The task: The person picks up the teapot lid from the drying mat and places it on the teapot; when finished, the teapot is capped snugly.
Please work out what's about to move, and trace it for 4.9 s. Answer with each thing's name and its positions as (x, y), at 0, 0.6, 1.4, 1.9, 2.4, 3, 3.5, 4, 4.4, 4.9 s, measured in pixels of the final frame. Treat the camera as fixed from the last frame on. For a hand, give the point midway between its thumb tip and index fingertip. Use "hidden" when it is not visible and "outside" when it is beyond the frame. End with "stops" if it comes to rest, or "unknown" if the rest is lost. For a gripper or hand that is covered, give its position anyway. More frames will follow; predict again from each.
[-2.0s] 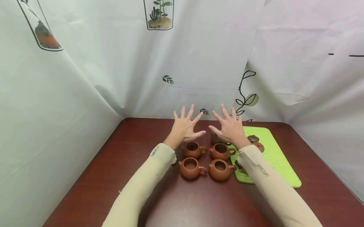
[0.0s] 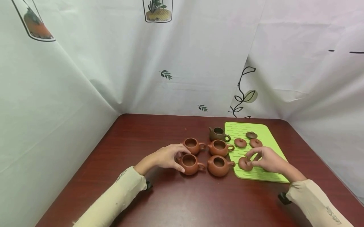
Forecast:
reddish-brown clay teapot lid: (246, 164) (245, 164) (245, 164) (244, 159) (240, 156) (231, 154) (219, 154) (209, 155) (200, 156) (192, 157)
right hand: (247, 163) (246, 165) (245, 165) (245, 159) (241, 155) (231, 153) (219, 154) (209, 156) (200, 157) (191, 158)

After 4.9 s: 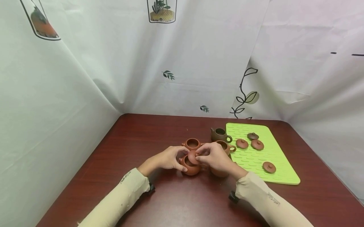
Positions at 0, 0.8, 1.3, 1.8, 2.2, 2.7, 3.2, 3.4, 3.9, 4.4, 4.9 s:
left hand: (187, 164) (187, 164) (187, 164) (187, 164) (187, 164) (186, 164) (187, 163) (188, 161) (200, 159) (213, 162) (217, 165)
right hand: (193, 158) (189, 160) (189, 160) (188, 160) (188, 160) (191, 160) (205, 155) (211, 154) (220, 153) (233, 156) (243, 156)

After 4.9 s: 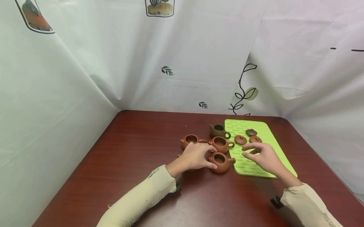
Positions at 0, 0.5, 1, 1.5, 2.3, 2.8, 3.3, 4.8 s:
reddish-brown clay teapot lid: (267, 163) (267, 163) (267, 163) (267, 163) (267, 162) (266, 162) (262, 162) (242, 156)
right hand: (242, 152) (252, 155) (262, 159) (265, 162) (265, 164) (266, 164) (261, 163) (243, 157)

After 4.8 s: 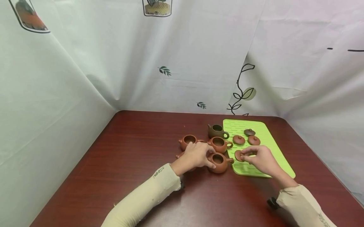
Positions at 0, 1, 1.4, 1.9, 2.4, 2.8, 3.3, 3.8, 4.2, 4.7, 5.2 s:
reddish-brown clay teapot lid: (240, 156) (225, 156) (220, 157) stops
left hand: (214, 163) (214, 162) (215, 162) (214, 162) (214, 161) (214, 162) (212, 153) (199, 141) (188, 138) (186, 142) (186, 142)
right hand: (241, 157) (225, 157) (220, 158) (218, 159) (218, 159) (217, 159) (226, 148) (233, 142) (237, 139) (240, 136) (239, 137)

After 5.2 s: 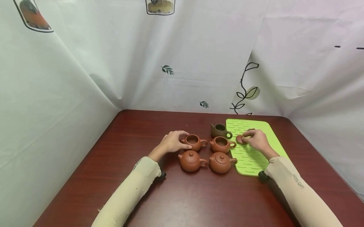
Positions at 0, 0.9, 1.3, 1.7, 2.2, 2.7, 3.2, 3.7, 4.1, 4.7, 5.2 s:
reddish-brown clay teapot lid: (242, 139) (242, 140) (240, 138) (238, 137) (234, 135) (226, 134) (221, 135) (213, 135) (207, 136) (200, 137) (197, 138)
right hand: (242, 137) (242, 138) (240, 137) (237, 135) (233, 134) (227, 133) (221, 134) (213, 135) (206, 136) (198, 137) (196, 137)

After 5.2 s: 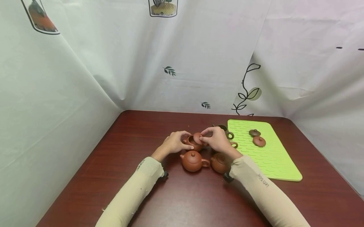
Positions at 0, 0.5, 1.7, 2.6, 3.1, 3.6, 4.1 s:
right hand: (197, 138) (195, 137) (192, 138) (192, 138) (194, 138) (201, 136) (211, 135)

